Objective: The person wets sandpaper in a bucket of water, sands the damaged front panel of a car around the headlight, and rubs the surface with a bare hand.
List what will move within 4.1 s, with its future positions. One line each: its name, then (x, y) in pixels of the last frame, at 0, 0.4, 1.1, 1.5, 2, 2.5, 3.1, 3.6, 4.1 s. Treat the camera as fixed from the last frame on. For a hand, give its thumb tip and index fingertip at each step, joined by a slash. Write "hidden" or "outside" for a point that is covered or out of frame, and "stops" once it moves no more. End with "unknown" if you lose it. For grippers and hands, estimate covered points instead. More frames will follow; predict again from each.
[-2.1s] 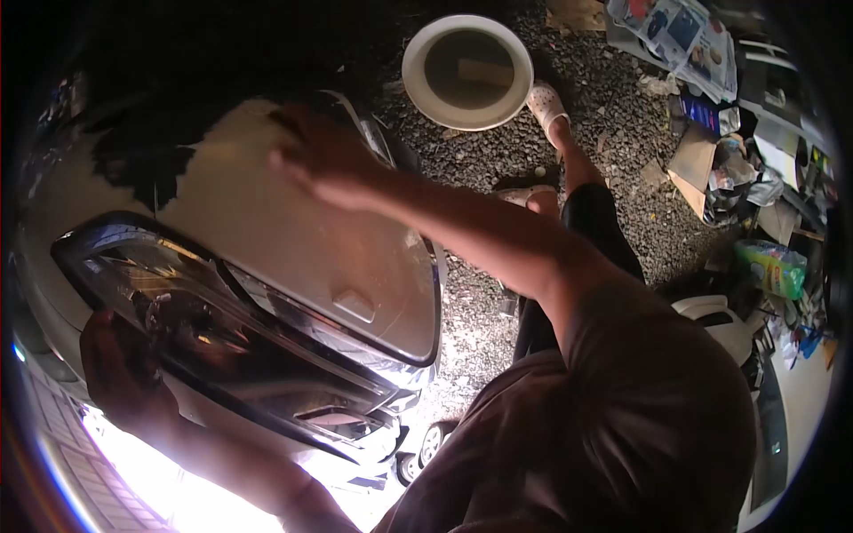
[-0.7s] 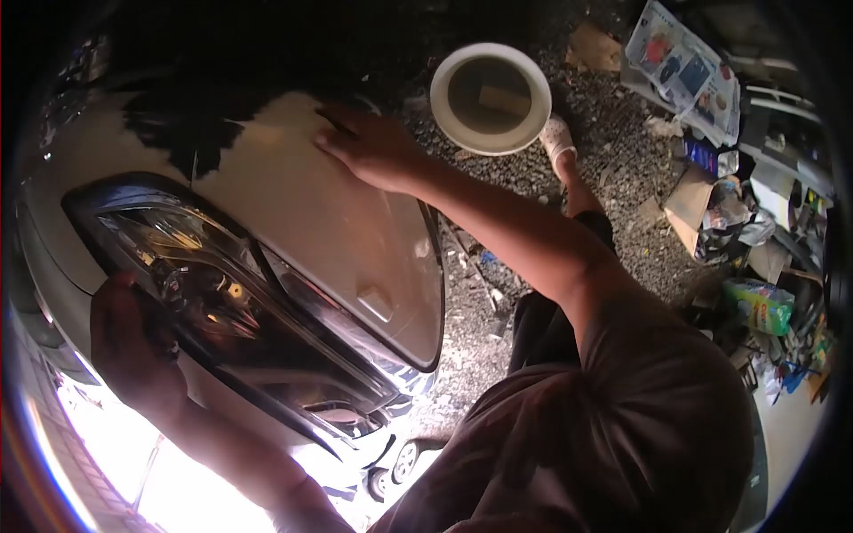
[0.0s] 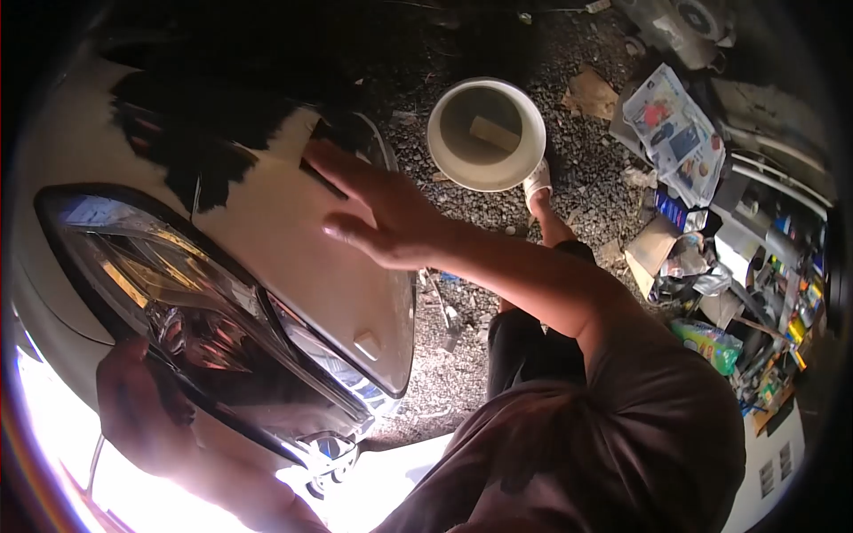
black sandpaper piece: (324, 177) hidden hidden hidden hidden (328, 153) (347, 145) (313, 156) (330, 157)
left hand: (127, 366)/(139, 345) (146, 380)/(142, 360) (150, 385)/(128, 359) (140, 390)/(135, 367) (149, 386)/(134, 358) (143, 385)/(128, 355) (131, 379)/(130, 353) (118, 355)/(131, 325) (132, 353)/(133, 329)
right hand: (307, 229)/(297, 148) (293, 227)/(281, 140) (253, 178)/(272, 107) (288, 259)/(266, 145) (256, 180)/(289, 113) (311, 212)/(328, 137) (354, 159)/(338, 144) (314, 188)/(312, 145) (342, 177)/(336, 154)

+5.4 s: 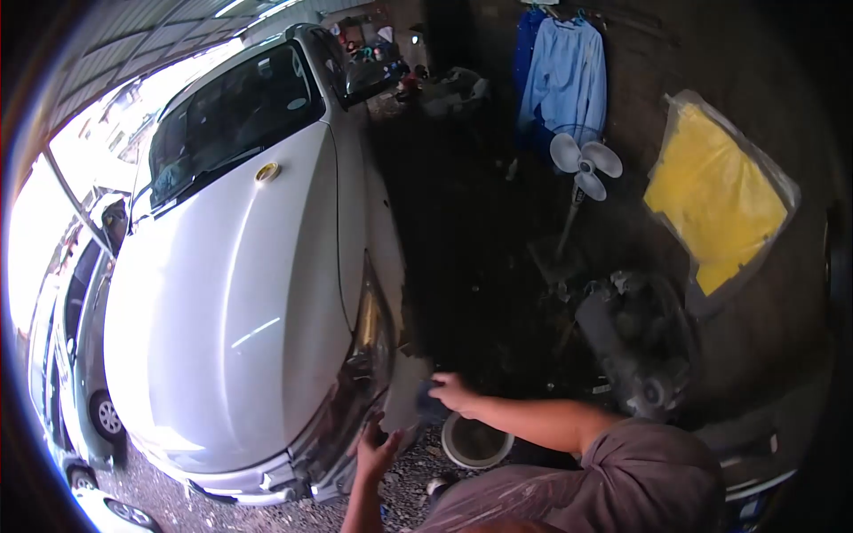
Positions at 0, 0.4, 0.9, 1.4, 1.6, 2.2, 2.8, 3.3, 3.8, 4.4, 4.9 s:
black sandpaper piece: (429, 397) (429, 397) (448, 479) (455, 445) (471, 397) (483, 410) (455, 386) (421, 361) (425, 390) (401, 385) (378, 436)
small blue rag: (377, 434) (419, 437) (489, 435) (414, 338) (385, 314) (353, 368) (313, 371) (366, 372) (379, 372) (371, 381) (363, 387)
left hand: (399, 433)/(382, 418) (436, 403)/(436, 398) (456, 486)/(451, 478) (458, 445)/(436, 452) (472, 391)/(449, 402) (479, 405)/(465, 429) (447, 395)/(442, 411) (416, 352)/(425, 373) (421, 385)/(427, 403) (396, 376)/(396, 396) (375, 420)/(376, 439)
right hand: (429, 392)/(425, 385) (447, 361)/(429, 362) (473, 444)/(460, 448) (399, 347)/(388, 355) (363, 320)/(382, 319) (337, 384)/(333, 381) (317, 379)/(313, 395) (365, 398)/(368, 385) (378, 397)/(379, 387) (367, 404)/(371, 393) (353, 407)/(360, 399)

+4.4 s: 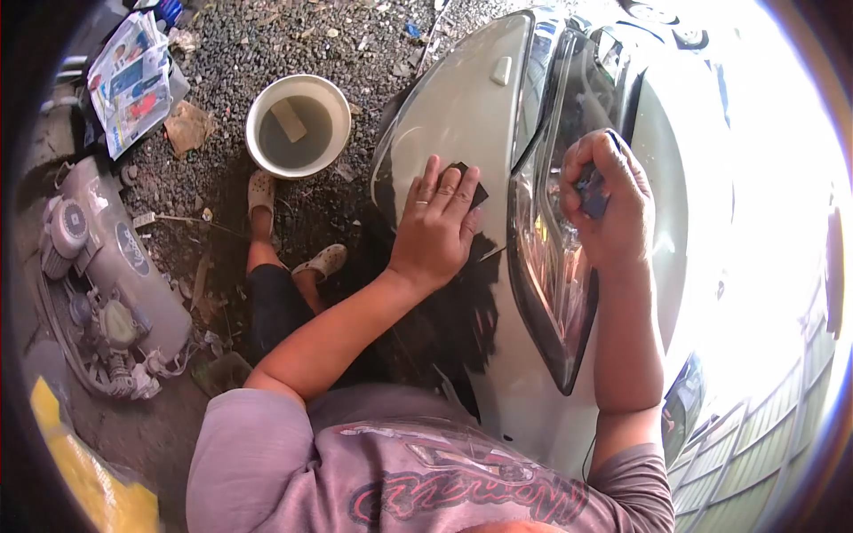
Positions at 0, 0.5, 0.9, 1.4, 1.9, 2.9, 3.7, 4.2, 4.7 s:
black sandpaper piece: (465, 187) (487, 89) (507, 111) (509, 98) (478, 77) (478, 131) (456, 105) (475, 63) (468, 71)
small blue rag: (592, 191) (612, 174) (611, 172) (622, 177) (619, 177) (614, 144) (615, 153) (663, 128) (665, 144)
left hand: (479, 205)/(472, 164) (501, 116)/(485, 85) (516, 111)/(497, 82) (516, 114)/(503, 94) (528, 111)/(491, 84) (493, 167)/(479, 128) (474, 146)/(458, 98) (485, 94)/(476, 68) (473, 78)/(467, 58)
right hand: (602, 135)/(587, 161) (630, 130)/(613, 147) (623, 127)/(605, 142) (631, 131)/(616, 146) (628, 134)/(610, 147) (617, 139)/(610, 110) (624, 137)/(609, 123) (677, 98)/(660, 123) (682, 106)/(669, 134)

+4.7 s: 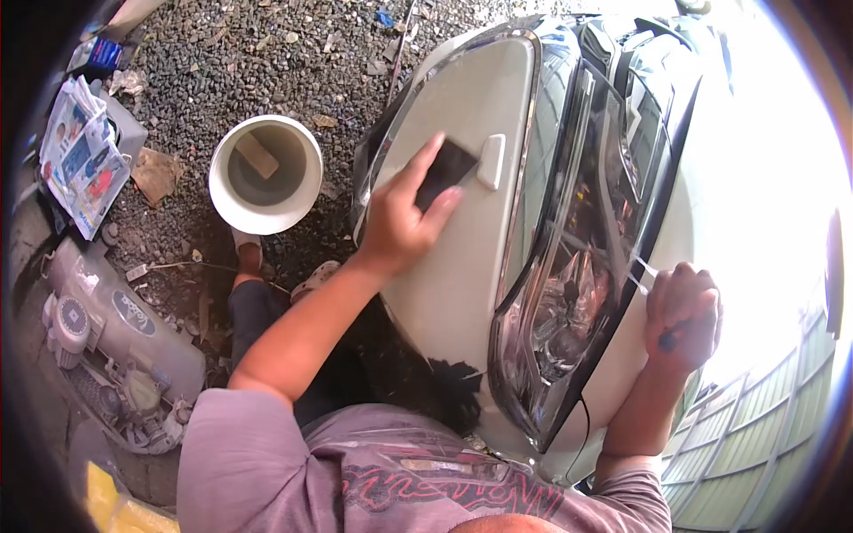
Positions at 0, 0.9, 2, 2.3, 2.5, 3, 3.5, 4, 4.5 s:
small blue rag: (670, 338) (667, 327) (681, 308) (683, 309) (683, 309) (686, 306) (681, 307) (686, 310) (701, 311)
left hand: (452, 188)/(443, 145) (380, 238)/(404, 171) (557, 127)/(503, 50) (502, 233)/(463, 125) (552, 95)/(495, 34) (522, 114)/(468, 58) (493, 176)/(447, 99) (479, 172)/(443, 97) (485, 137)/(447, 79)
right hand: (715, 292)/(682, 317) (702, 283)/(675, 296) (707, 292)/(681, 287) (705, 288)/(681, 287) (712, 287)/(685, 285) (708, 287)/(685, 288) (711, 290)/(685, 283) (705, 282)/(693, 291) (710, 287)/(712, 278)

